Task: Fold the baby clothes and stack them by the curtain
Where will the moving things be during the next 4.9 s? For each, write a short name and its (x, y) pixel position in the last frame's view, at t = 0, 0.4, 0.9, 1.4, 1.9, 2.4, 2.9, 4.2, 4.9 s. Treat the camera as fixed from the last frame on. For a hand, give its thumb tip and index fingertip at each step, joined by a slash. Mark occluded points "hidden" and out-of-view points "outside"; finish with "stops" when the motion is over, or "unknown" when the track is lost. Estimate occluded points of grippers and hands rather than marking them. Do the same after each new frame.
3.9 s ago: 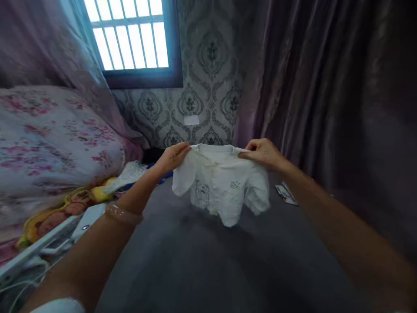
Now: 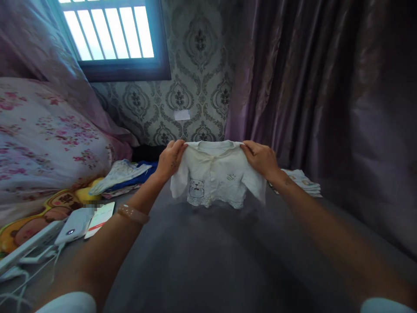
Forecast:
white baby shirt with bear print: (216, 174) (210, 186) (210, 215) (209, 212) (209, 212) (210, 209) (215, 208) (207, 209) (209, 209)
left hand: (185, 147)/(186, 147) (177, 145)/(178, 146) (192, 181)/(190, 184) (193, 180)/(191, 183) (194, 181)/(192, 182) (206, 189)/(204, 184) (220, 191)/(224, 189) (231, 186)/(230, 184) (217, 180)/(218, 179)
right hand: (242, 147)/(240, 146) (243, 147)/(239, 147) (225, 180)/(226, 182) (224, 182)/(225, 183) (224, 182)/(225, 183) (223, 183)/(220, 180) (246, 207)/(252, 209) (267, 192)/(266, 193) (266, 190)/(266, 189)

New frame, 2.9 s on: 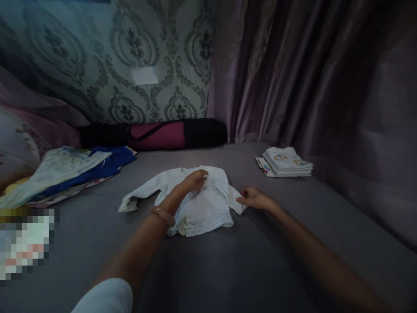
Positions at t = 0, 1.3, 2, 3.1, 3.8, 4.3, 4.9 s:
white baby shirt with bear print: (199, 200) (190, 200) (193, 200) (190, 200) (189, 199) (194, 199) (190, 198)
left hand: (204, 179)/(209, 176) (217, 172)/(216, 169) (200, 165)/(202, 163) (228, 179)/(227, 171) (226, 177)/(226, 171) (176, 192)/(177, 186) (153, 232)/(153, 216)
right hand: (236, 197)/(242, 199) (257, 176)/(256, 175) (257, 173)/(256, 171) (245, 172)/(240, 169) (250, 179)/(250, 172) (233, 225)/(226, 210) (230, 219)/(226, 207)

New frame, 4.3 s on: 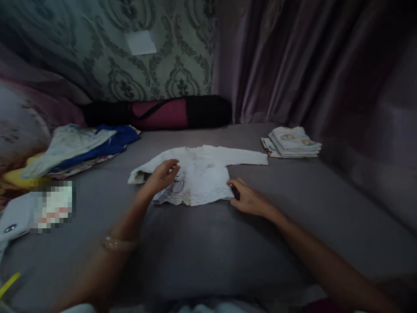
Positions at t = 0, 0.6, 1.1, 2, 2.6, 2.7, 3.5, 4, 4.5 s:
left hand: (179, 168)/(180, 163) (159, 201)/(159, 189) (152, 198)/(157, 186) (166, 203)/(180, 191) (189, 197)/(188, 199) (190, 197)/(191, 198) (162, 180)/(166, 182) (136, 169)/(137, 173) (154, 169)/(151, 168)
right hand: (233, 198)/(227, 186) (230, 193)/(227, 183) (234, 194)/(229, 183) (215, 200)/(207, 195) (201, 189)/(201, 193) (202, 185)/(201, 188) (194, 202)/(195, 207) (176, 156)/(174, 156) (169, 157)/(174, 150)

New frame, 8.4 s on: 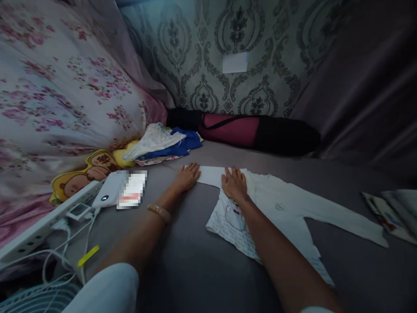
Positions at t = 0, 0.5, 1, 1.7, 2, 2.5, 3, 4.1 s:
white baby shirt with bear print: (263, 216) (262, 218) (264, 219) (263, 217) (265, 223) (270, 223) stops
left hand: (200, 172)/(199, 165) (214, 207)/(208, 212) (214, 218)/(209, 224) (210, 223)/(201, 231) (217, 222)/(199, 231) (221, 232)/(206, 233) (218, 226)/(211, 222) (271, 234)/(264, 212)
right hand: (224, 176)/(227, 168) (231, 185)/(229, 177) (223, 198)/(225, 185) (220, 200)/(223, 186) (273, 195)/(264, 189) (310, 255)/(314, 261) (311, 259)/(313, 256) (268, 186)/(271, 177)

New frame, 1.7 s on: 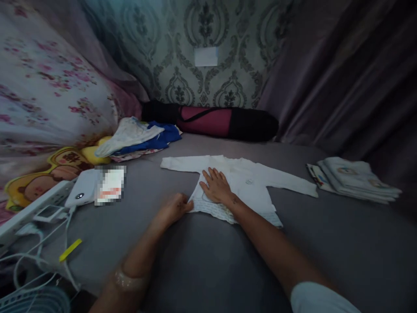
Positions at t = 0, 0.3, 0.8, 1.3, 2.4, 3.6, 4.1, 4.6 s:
left hand: (193, 202)/(186, 211) (198, 199)/(184, 209) (202, 206)/(190, 210) (200, 202)/(194, 201) (243, 202)/(238, 188) (220, 189)/(213, 179) (220, 180)/(222, 172) (206, 162)/(201, 156)
right hand: (201, 183)/(203, 172) (242, 171)/(236, 168) (271, 212)/(274, 216) (271, 214)/(273, 212) (240, 167)/(243, 159) (289, 178)/(294, 174) (243, 176)/(245, 167) (225, 181)/(226, 171)

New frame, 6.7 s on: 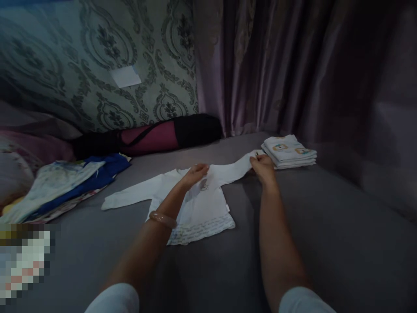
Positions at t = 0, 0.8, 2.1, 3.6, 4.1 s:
left hand: (209, 166)/(209, 168) (208, 153)/(212, 146) (188, 169)/(187, 166) (179, 169)/(178, 171) (175, 181)/(171, 182)
right hand: (251, 158)/(252, 159) (198, 185)/(198, 176) unknown

